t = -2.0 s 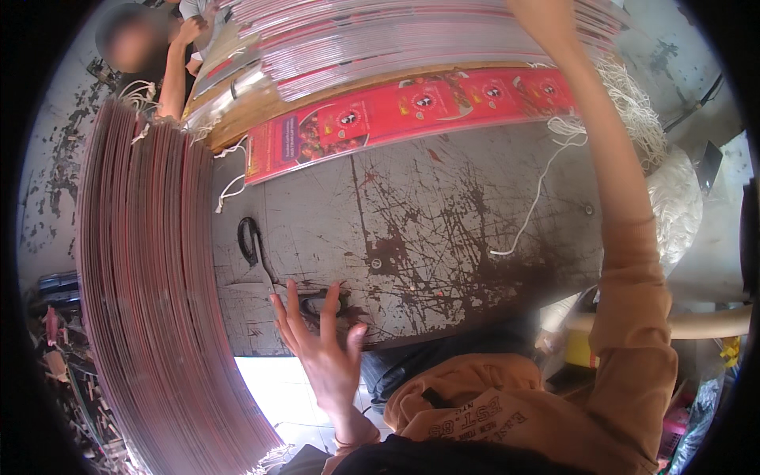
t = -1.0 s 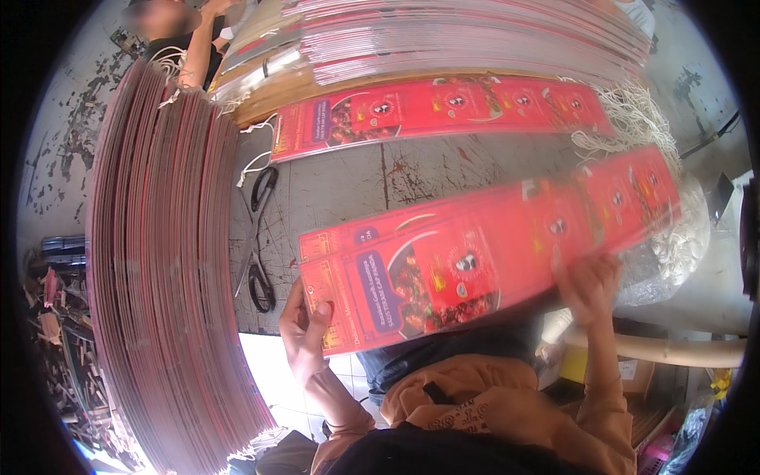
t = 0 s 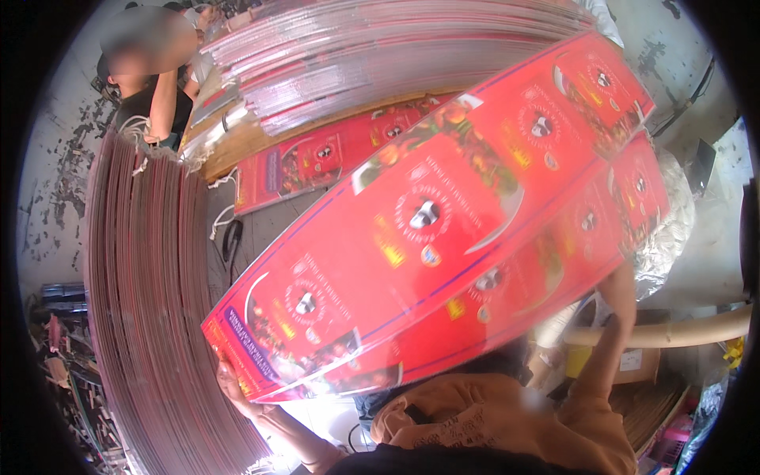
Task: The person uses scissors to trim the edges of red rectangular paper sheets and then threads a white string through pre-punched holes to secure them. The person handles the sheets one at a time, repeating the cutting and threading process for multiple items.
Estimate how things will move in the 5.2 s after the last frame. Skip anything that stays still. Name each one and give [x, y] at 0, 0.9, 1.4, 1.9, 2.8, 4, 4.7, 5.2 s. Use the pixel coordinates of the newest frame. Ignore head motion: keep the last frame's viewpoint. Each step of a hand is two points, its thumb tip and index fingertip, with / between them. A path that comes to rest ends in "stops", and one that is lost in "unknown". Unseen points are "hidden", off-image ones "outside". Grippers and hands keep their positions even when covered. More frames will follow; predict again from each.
long red printed sheet: [433, 208] [450, 244] [437, 262] [445, 245] [447, 276] [497, 245] [457, 263] [437, 263]
long red printed sheet: [499, 285] [460, 290] [443, 257] [421, 216] [390, 233] [394, 246] hidden hidden
length of white string: hidden [618, 213] [693, 199] hidden hidden [485, 268] stops
left hand: [218, 365]/[227, 339] [271, 380]/[275, 353] [259, 348]/[254, 320] [310, 333]/[283, 307] [304, 372]/[284, 339] [280, 326]/[273, 311] [287, 330]/[287, 316] [249, 327]/[252, 310]
right hand: [590, 262]/[593, 238] [646, 201]/[632, 196] [729, 198]/[714, 173] unknown

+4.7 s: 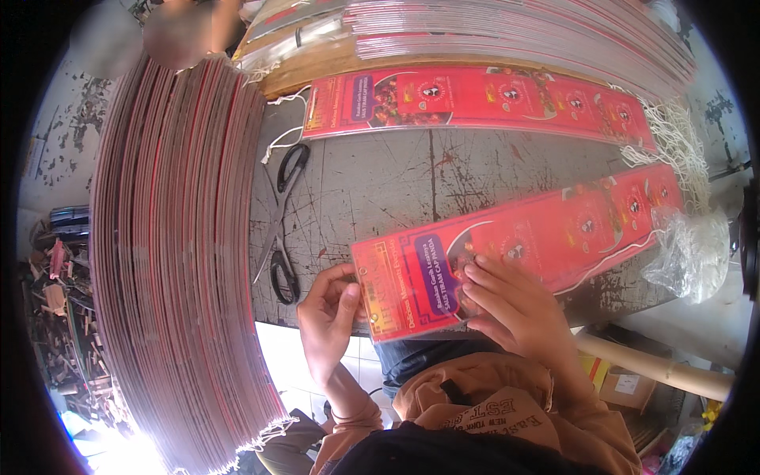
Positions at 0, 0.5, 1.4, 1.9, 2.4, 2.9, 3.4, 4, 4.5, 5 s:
black-handled scissors: [280, 226] [280, 226] [280, 226] [280, 226] [280, 226] [297, 219] [526, 317] [590, 266] [521, 269] [505, 273]
long red printed sheet: [540, 246] [534, 242] [578, 250] [570, 260] [570, 260] [570, 260] [570, 260] [570, 260] [563, 262] [565, 265]
length of white string: [600, 264] [600, 264] [600, 264] [600, 264] [618, 303] [607, 318] [673, 227] stops
clear plastic bag of white cord: [695, 255] [695, 255] [720, 238] [709, 243] [712, 233] stops
left hand: [352, 285]/[352, 267] [306, 276]/[308, 254] [400, 244]/[388, 211] [369, 265]/[359, 238] [279, 275]/[265, 259] [300, 275]/[280, 265] [483, 340]/[482, 329] [393, 306]/[377, 288] [406, 313]/[403, 298] [411, 317]/[406, 297]
right hand: [473, 328]/[472, 289] [677, 264]/[709, 228] [719, 295]/[723, 287] [730, 290]/[728, 272] [609, 316]/[623, 296] [610, 312]/[614, 306] [577, 354]/[575, 273] [577, 266]/[565, 262] [492, 270]/[479, 268] [468, 279]/[466, 271]

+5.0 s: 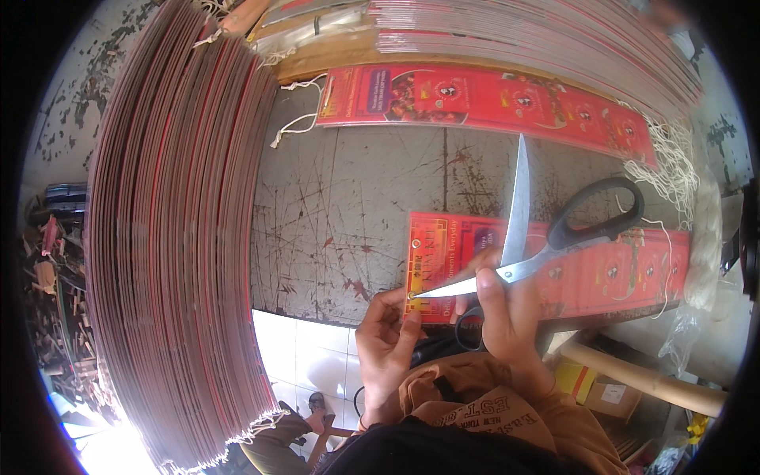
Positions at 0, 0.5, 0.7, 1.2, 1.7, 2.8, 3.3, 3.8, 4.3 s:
black-handled scissors: [513, 272] [511, 268] [508, 269] [484, 293] [504, 256] [507, 253] [520, 223] [524, 229] [518, 234]
left hand: [415, 311]/[410, 291] [418, 310]/[411, 290] [418, 310]/[411, 290] [421, 313]/[410, 294] [421, 310]/[410, 292] [421, 305]/[409, 285] [422, 309]/[412, 293] [402, 265]/[403, 264] [411, 262]/[412, 256]
right hand: [478, 275]/[475, 268] [475, 275]/[472, 267] [483, 268]/[480, 262] [449, 297]/[449, 286] [474, 261]/[470, 254] [467, 261]/[471, 248] [497, 222]/[492, 211] [506, 222]/[499, 218] [492, 228]/[488, 220]

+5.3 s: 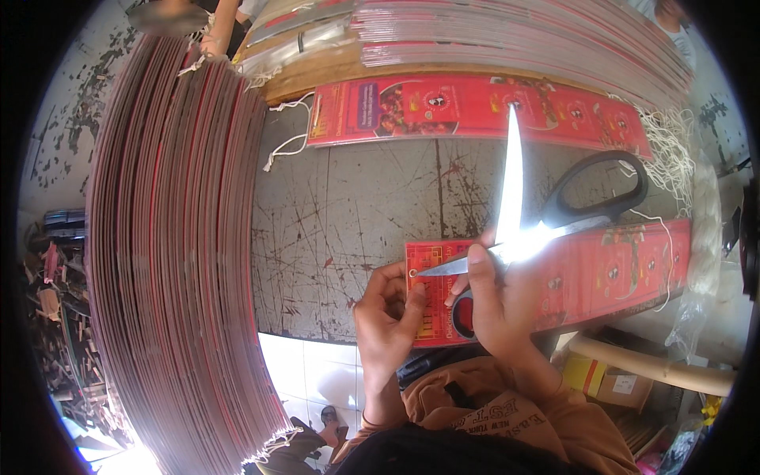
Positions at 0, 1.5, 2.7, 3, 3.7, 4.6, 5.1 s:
black-handled scissors: [505, 252] [501, 251] [522, 299] [520, 302] [538, 323] [487, 305] [493, 297]
long red printed sheet: [564, 280] [568, 280] [563, 258] stops
left hand: [419, 283]/[411, 267] [413, 276]/[408, 275] [440, 334]/[411, 301] [437, 330]/[414, 327] [436, 350]/[435, 330] [433, 329]/[428, 313] [431, 329]/[421, 308]
right hand: [472, 254]/[473, 243] [469, 263]/[477, 239] [496, 304]/[496, 292] [493, 306]/[493, 296] [502, 323]/[509, 309] [462, 321]/[463, 304] [460, 316]/[470, 300]

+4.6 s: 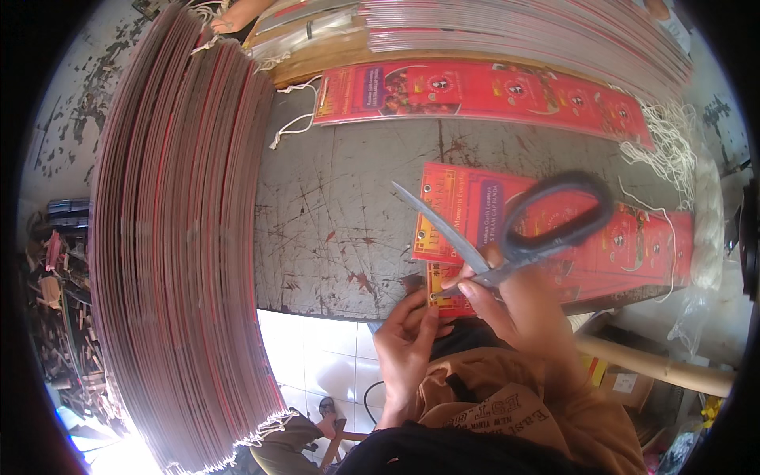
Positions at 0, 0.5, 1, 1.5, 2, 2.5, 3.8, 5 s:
black-handled scissors: [489, 277] [496, 268] [447, 269] [371, 296] [389, 298] [434, 292] [521, 261] [357, 363]
left hand: [435, 307]/[430, 291] [432, 306]/[423, 286] [433, 309]/[426, 289] [426, 312]/[423, 309] [425, 308]/[424, 299] [426, 300]/[425, 288] [430, 319]/[421, 300] [409, 316]/[396, 305]
right hand: [464, 292]/[466, 276] [462, 285]/[473, 271] [442, 303]/[450, 279] [421, 317]/[418, 296] [426, 319]/[429, 298] [444, 307]/[439, 289] [496, 269]/[490, 254] [394, 350]/[371, 338]

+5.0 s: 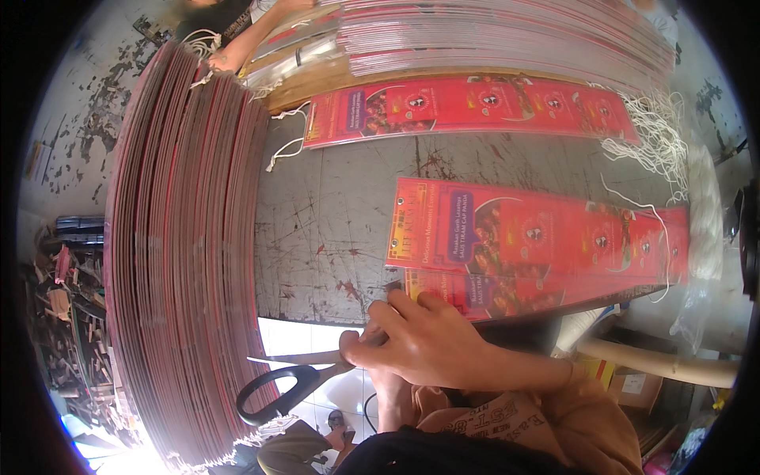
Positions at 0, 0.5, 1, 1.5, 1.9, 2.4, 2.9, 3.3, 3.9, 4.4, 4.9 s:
black-handled scissors: [342, 361] [345, 338] [336, 343] [443, 208] [487, 190] [493, 197] [492, 207] [468, 216] [443, 230] [459, 226] [506, 216]
long red printed sheet: [541, 235] [541, 235] [541, 235] [541, 235] [552, 211] stops
long red printed sheet: [552, 290] [549, 298] [539, 298] [546, 292] [562, 275] [565, 273] [566, 278] [558, 279] [555, 277] [560, 273] [570, 277]
left hand: [402, 323]/[389, 313] [397, 322]/[386, 312] [394, 322]/[384, 313] [408, 317]/[403, 303] [405, 311]/[411, 306] [409, 316]/[410, 315] [404, 278]/[405, 262] [406, 275]/[409, 264] [409, 274]/[406, 261] [413, 272]/[405, 251] [411, 276]/[407, 271]
right hand: [377, 351]/[354, 338] [385, 329]/[369, 321] [368, 332]/[355, 323] [434, 239]/[439, 227] [468, 202]/[471, 191] [474, 208]/[473, 198] [468, 215]/[475, 211] [442, 227]/[453, 190] [418, 250]/[428, 223] [425, 239]/[438, 213] [485, 233]/[488, 209]

